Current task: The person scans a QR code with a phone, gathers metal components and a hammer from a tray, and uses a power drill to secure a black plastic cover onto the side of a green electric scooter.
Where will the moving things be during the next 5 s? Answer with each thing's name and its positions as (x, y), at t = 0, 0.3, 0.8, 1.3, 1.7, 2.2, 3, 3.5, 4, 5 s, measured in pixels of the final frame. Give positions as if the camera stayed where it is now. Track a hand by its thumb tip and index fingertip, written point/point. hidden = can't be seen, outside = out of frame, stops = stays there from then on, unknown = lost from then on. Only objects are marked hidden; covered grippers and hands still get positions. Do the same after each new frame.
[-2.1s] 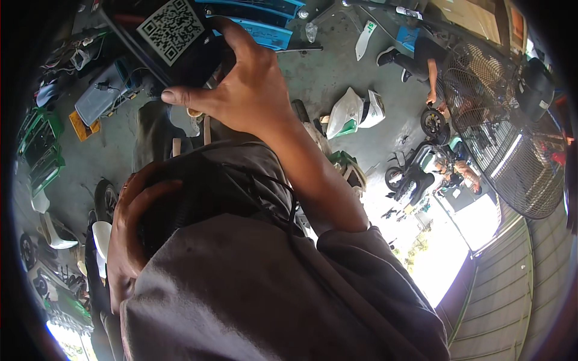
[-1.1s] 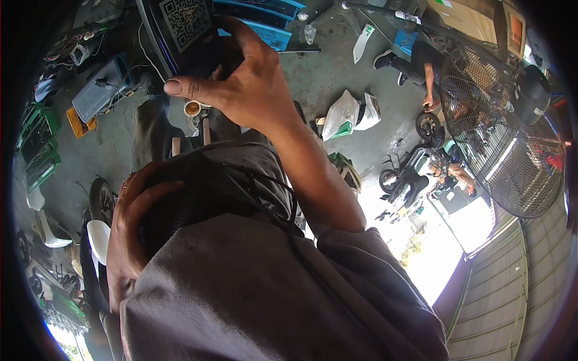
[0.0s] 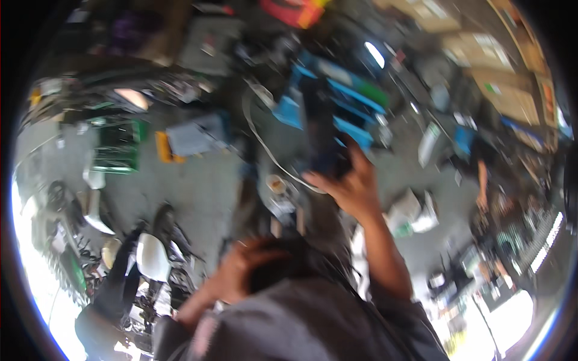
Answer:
phone showing a QR code: (321, 126) (241, 10) outside outside outside outside outside hidden hidden hidden
black handheld device: hidden hidden hidden hidden hidden outside outside outside (167, 152) (191, 325)
left hand: (280, 294)/(285, 254) (262, 292)/(271, 252) (223, 278)/(232, 245) (208, 276)/(220, 243) (216, 273)/(228, 241) (227, 270)/(243, 235) unknown
right hand: (310, 175)/(336, 132) (242, 48)/(269, 28) outside outside outside outside outside outside (240, 114)/(234, 115) (195, 329)/(199, 324)

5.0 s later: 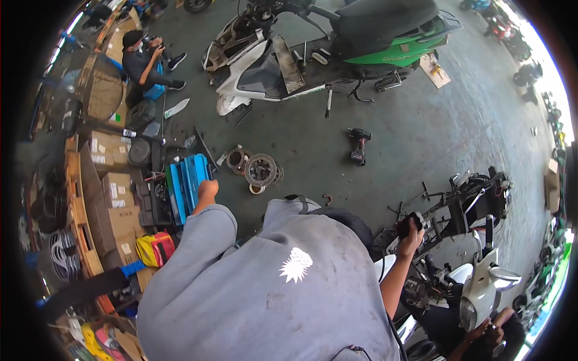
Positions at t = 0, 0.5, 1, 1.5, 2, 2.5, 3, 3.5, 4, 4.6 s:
black handheld device: (409, 226) (392, 123) (388, 70) (390, 33) (370, 31) (320, 47) (272, 57) hidden hidden hidden
green electric scooter: (348, 50) (348, 50) (348, 50) (348, 50) (348, 50) (345, 38) (338, 26) (341, 30) (343, 50) (350, 53)
left hand: (216, 182)/(209, 185) (281, 241)/(276, 242) (317, 82)/(314, 81) (387, 34)/(379, 32) (337, 30)/(329, 36) (323, 34)/(321, 37) (268, 34)/(264, 37) (264, 47)/(250, 50) (253, 46)/(235, 51) (296, 33)/(284, 38)
right hand: (410, 220)/(409, 211) (405, 113)/(384, 115) (394, 62)/(381, 67) (398, 42)/(392, 25) (378, 28)/(372, 30) (321, 41)/(321, 50) (268, 55)/(273, 60) (443, 71)/(442, 79) (447, 41)/(447, 57) (450, 42)/(448, 56)

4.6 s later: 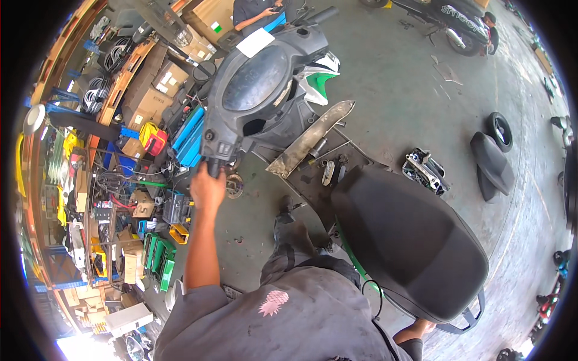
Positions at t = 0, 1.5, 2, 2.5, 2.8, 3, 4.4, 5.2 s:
green electric scooter: (352, 203) (353, 207) (355, 205) (354, 205) (351, 200) (351, 199) (357, 192) (352, 196)
left hand: (219, 168)/(205, 163) (175, 119)/(172, 107) (197, 154)/(186, 145) (237, 176)/(223, 164) (184, 122)/(180, 112) (181, 115)/(176, 106) (188, 122)/(181, 109) (184, 122)/(170, 105)

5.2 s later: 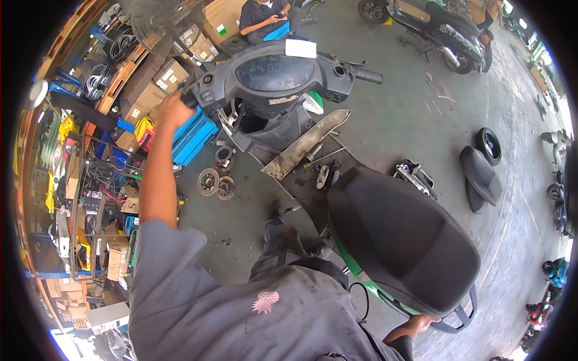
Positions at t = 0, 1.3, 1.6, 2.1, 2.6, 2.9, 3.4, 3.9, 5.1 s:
green electric scooter: (345, 200) (343, 200) (343, 203) (331, 208) (331, 219) (344, 214) stops
left hand: (192, 111)/(179, 93) (198, 106)/(188, 94) (196, 100)/(187, 87) (212, 91)/(199, 65) (213, 115)/(207, 94) (201, 251)/(205, 241) (242, 274)/(246, 265) (259, 303)/(264, 299) (285, 297)/(286, 294)
right hand: (443, 317)/(424, 317) (446, 311)/(431, 315) (445, 313)/(437, 309) (313, 310)/(320, 309) (268, 341)/(276, 341) (248, 344)/(252, 343) (274, 352)/(280, 350) (289, 346)/(291, 340) (334, 333)/(337, 330)

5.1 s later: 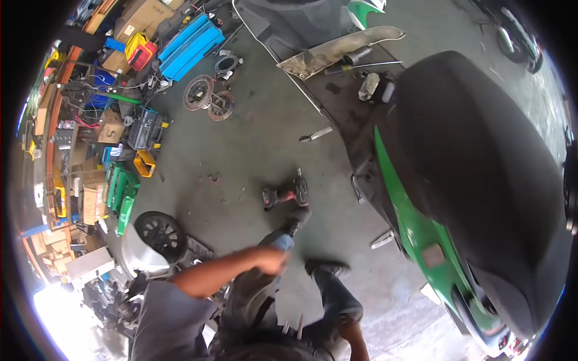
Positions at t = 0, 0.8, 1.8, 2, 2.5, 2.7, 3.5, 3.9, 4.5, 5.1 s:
small black plastic cover with silver logo face: (368, 87) (347, 88) (334, 216) (336, 215) (330, 206) (308, 169) (333, 98) stops
red and black cordless drill: (286, 194) (286, 194) (286, 194) (293, 187) (284, 191) (282, 184) (285, 182) (285, 185) (284, 185) (280, 182)
long dirty white fairing panel: (336, 51) (336, 51) (336, 51) (336, 51) (336, 51) (336, 51) (320, 50) (295, 52) (312, 48) (313, 46)
left hand: (280, 272)/(282, 266) (343, 92)/(351, 85) (313, 187)/(326, 178) (290, 193)/(294, 184) (282, 197)/(280, 187) (282, 191)/(278, 183) (290, 178)/(283, 175) (290, 181)/(284, 178) (290, 182)/(284, 179) (285, 178)/(280, 177)
right hand: (338, 322)/(341, 318) (364, 259)/(367, 257) (341, 220)/(341, 217) (336, 222)/(343, 218) (325, 215)/(333, 209) (312, 181)/(319, 171) (304, 77)/(306, 70) (289, 56)/(286, 52) (288, 78)/(285, 73) (295, 88)/(293, 74)

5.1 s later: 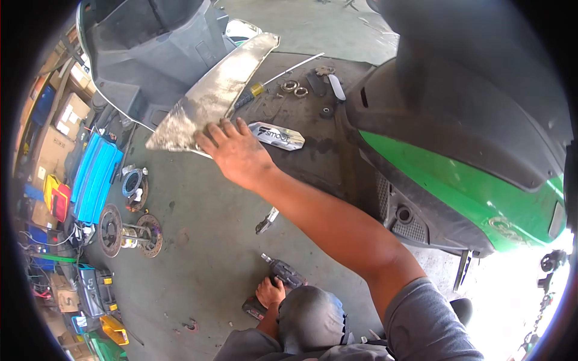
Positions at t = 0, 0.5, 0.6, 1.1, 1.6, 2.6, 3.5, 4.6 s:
red and black cordless drill: (274, 287) (266, 259) (269, 262) (401, 318) hidden hidden hidden hidden
long dirty white fairing panel: (215, 92) (205, 86) (205, 86) (205, 86) (205, 86) (205, 86) (205, 86) hidden
left hand: (276, 279)/(270, 281) (252, 272)/(245, 271) (246, 272)/(239, 271) (391, 336)/(387, 324) unknown
right hand: (216, 156)/(203, 134) (363, 310)/(355, 299) (388, 311)/(382, 299) (477, 346)/(477, 334) unknown

